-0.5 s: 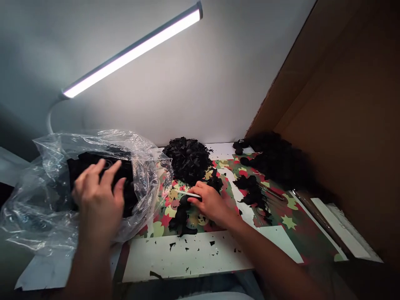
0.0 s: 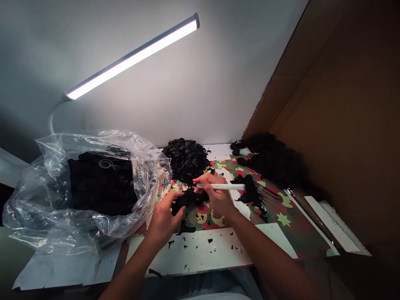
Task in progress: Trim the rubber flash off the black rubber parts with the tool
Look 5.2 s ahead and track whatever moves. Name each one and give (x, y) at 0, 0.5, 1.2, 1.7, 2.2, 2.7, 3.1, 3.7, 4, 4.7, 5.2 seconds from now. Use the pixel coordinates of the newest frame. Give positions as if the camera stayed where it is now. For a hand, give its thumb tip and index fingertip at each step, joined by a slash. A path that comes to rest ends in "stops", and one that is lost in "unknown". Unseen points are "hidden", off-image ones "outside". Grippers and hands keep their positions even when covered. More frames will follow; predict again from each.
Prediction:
white-handled trimming tool: (221, 187) (228, 190) (193, 197) (193, 201) (188, 216) (220, 179) (222, 181) (235, 181) (225, 191) (222, 195) (225, 191)
round black rubber part: (187, 197) (191, 182) (193, 185) (190, 185) (184, 171) (195, 179) (194, 179) (189, 186) stops
left hand: (182, 207)/(184, 197) (188, 186)/(189, 177) (193, 186)/(198, 180) (191, 180)/(193, 180) (181, 163)/(183, 167) (195, 180)/(196, 170) (190, 178)/(191, 173) (188, 179)/(189, 177) (187, 181)/(186, 179) stops
right hand: (202, 179)/(195, 183) (205, 182)/(203, 185) (201, 184)/(197, 187) (193, 185)/(198, 194) (190, 193)/(194, 201) (200, 176)/(200, 187) (201, 177)/(201, 187) (222, 167)/(203, 177) (201, 182)/(203, 184) (199, 185)/(199, 191) (202, 180)/(202, 185)

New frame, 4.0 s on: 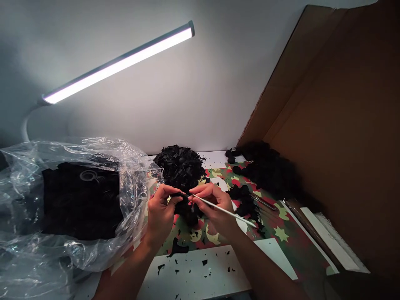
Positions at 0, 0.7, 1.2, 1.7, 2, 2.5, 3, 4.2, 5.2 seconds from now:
white-handled trimming tool: (221, 209) (217, 213) (221, 207) (220, 211) (218, 213) (227, 197) (216, 211) (202, 218) (202, 217)
round black rubber part: (183, 201) (182, 200) (183, 201) (184, 203) (184, 203) (187, 195) (188, 194) (186, 199) (178, 192)
left hand: (180, 195)/(178, 193) (179, 196)/(179, 195) (179, 196)/(179, 196) (178, 197)/(182, 198) (179, 197)/(183, 199) (182, 194)/(187, 191) (186, 196)/(184, 187) (187, 201)/(189, 193) (176, 191)/(177, 183)
right hand: (195, 199)/(197, 200) (193, 201)/(193, 207) (197, 194)/(196, 200) (194, 202)/(196, 209) (193, 202)/(195, 210) (201, 186)/(204, 193) (201, 188)/(193, 186) (184, 202)/(190, 204) (190, 195)/(192, 201)

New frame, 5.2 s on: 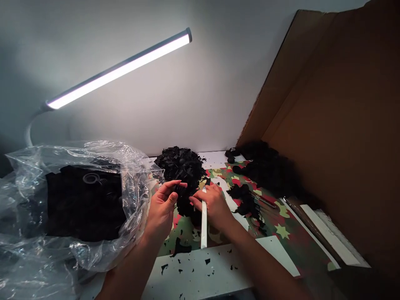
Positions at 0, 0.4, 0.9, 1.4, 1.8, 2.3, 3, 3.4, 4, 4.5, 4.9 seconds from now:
white-handled trimming tool: (204, 217) (203, 218) (197, 213) (203, 216) (208, 204) (203, 218) (211, 212) (213, 218) (204, 221) (205, 205) (210, 201)
round black rubber part: (180, 192) (183, 196) (188, 199) (187, 199) (186, 200) (186, 200) (185, 195) (187, 197) (189, 198) (177, 192) (180, 195)
left hand: (179, 191)/(179, 183) (183, 194)/(181, 188) (186, 197)/(186, 193) (188, 200)/(187, 195) (188, 201)/(184, 200) (186, 200)/(183, 199) (188, 198)/(183, 186) (187, 198)/(186, 192) (190, 202)/(189, 195) (174, 191)/(177, 181) (175, 197)/(180, 186)
right hand: (191, 195)/(194, 201) (190, 195)/(185, 193) (195, 195)/(192, 197) (192, 196)/(189, 198) (203, 187)/(200, 192) (191, 199)/(190, 202) (194, 193)/(191, 197) (192, 195)/(193, 201) (196, 197)/(195, 201) (202, 190)/(196, 189) (206, 185)/(202, 187)

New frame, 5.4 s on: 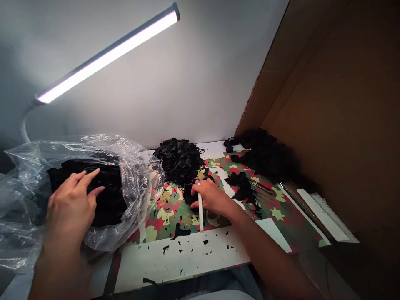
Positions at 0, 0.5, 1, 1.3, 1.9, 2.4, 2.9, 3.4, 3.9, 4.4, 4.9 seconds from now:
white-handled trimming tool: (200, 205) (206, 192) (224, 191) (219, 192) (216, 193) (221, 177) (219, 181) (178, 212) (186, 202) (182, 208) (183, 212)
round black rubber part: hidden (192, 188) (188, 181) (186, 185) (184, 186) (178, 180) (183, 182) (182, 190) (179, 188) stops
left hand: (101, 183)/(99, 171) (193, 190)/(193, 183) (185, 182)/(185, 176) (189, 189)/(185, 181) (189, 188)/(184, 184) (178, 183)/(176, 180) (176, 179)/(177, 180) (177, 181)/(177, 182) (182, 192)/(184, 183) (180, 185)/(183, 185) (180, 183)/(181, 188)
right hand: (192, 204)/(194, 197) (193, 179)/(195, 188) (199, 177)/(198, 178) (194, 183)/(196, 189) (191, 186)/(192, 193) (212, 172)/(212, 178) (196, 179)/(201, 185) (181, 193)/(178, 186) (186, 190)/(182, 190) (185, 188)/(187, 193) (187, 192)/(188, 200)

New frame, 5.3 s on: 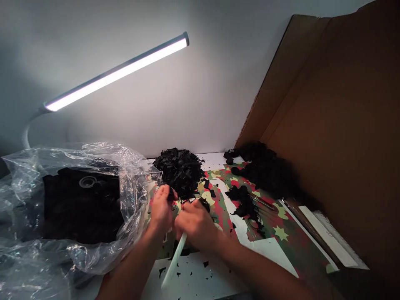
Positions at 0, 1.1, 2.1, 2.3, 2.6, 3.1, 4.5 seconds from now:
white-handled trimming tool: (175, 257) (209, 198) (212, 195) (209, 201) (194, 233) (188, 231) outside
round black rubber part: (171, 196) (181, 196) (185, 199) (184, 199) (180, 203) (168, 226) (168, 285)
left hand: (173, 184)/(172, 195) (172, 189)/(183, 190) (185, 202)/(187, 191) (181, 197)/(184, 194) (177, 203)/(181, 199) (168, 226)/(174, 225) (158, 280)/(167, 281)
right hand: (178, 218)/(182, 229) (186, 200)/(187, 205) (191, 193)/(194, 207) (190, 193)/(192, 206) (188, 200)/(184, 200) (190, 206)/(185, 210) (173, 283)/(164, 299)

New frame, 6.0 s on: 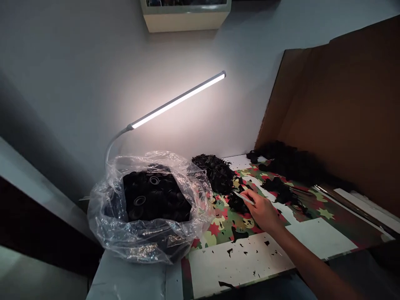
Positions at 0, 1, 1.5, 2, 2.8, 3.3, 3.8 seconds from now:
white-handled trimming tool: (244, 198) (236, 199) (237, 203) (247, 169) (255, 170) (252, 196) (253, 172)
round black rubber part: hidden hidden hidden (206, 204) (240, 186) (235, 187) (234, 188)
right hand: (244, 197)/(243, 202) (236, 195)/(236, 201) (243, 200)/(242, 205) (240, 171)/(236, 179) (248, 172)/(247, 186) (243, 186)/(239, 188) (246, 177)/(242, 178)

